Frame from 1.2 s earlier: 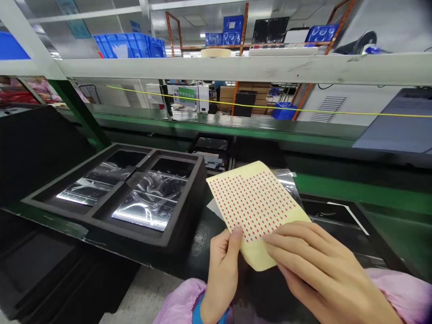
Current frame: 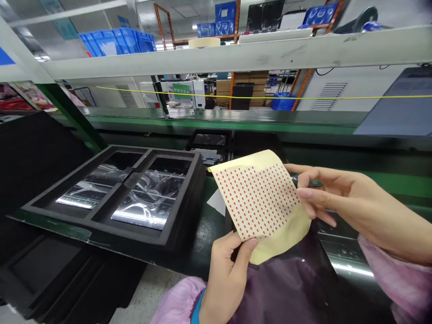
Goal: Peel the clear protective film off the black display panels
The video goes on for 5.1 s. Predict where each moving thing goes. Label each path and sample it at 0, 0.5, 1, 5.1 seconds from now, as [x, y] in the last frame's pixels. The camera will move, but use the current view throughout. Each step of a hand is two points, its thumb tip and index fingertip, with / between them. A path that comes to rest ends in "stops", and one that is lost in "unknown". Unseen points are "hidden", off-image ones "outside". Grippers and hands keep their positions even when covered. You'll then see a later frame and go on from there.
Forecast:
yellow sheet of red stickers: [262, 205] [313, 206] hidden hidden
black display panel: [287, 283] [255, 238] [295, 225] [278, 223]
clear protective film: [287, 283] [255, 238] [295, 225] [279, 265]
left hand: [257, 235]/[268, 231] [226, 226]/[199, 198] [262, 256]/[234, 214] [257, 268]/[228, 206]
right hand: [296, 192]/[299, 198] [300, 190]/[297, 186] unknown

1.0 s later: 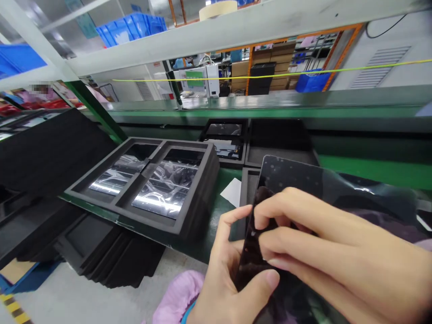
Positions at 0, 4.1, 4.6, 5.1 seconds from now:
black display panel: [331, 234] [306, 230] [308, 231] [314, 244]
clear protective film: [331, 234] [307, 282] [316, 269] [316, 230]
left hand: [283, 266]/[249, 212] [276, 278]/[243, 203] [269, 257]/[239, 211] [282, 260]/[252, 215]

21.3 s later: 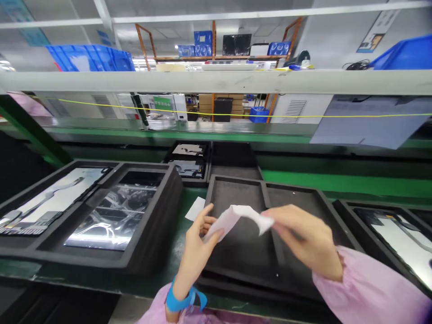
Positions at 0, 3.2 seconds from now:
white wiping cloth: [238, 219] [227, 184]
left hand: [221, 227]/[215, 208] [212, 282]/[221, 253]
right hand: [271, 224]/[263, 221] [234, 177]/[230, 180]

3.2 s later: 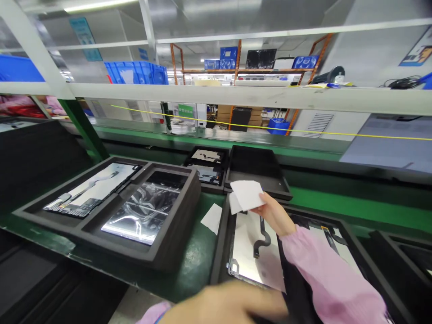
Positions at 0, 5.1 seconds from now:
black display panel: [257, 248] [287, 266]
left hand: [242, 294]/[250, 266] [256, 249]/[249, 237]
right hand: [257, 189]/[252, 191] [326, 196]/[295, 200]

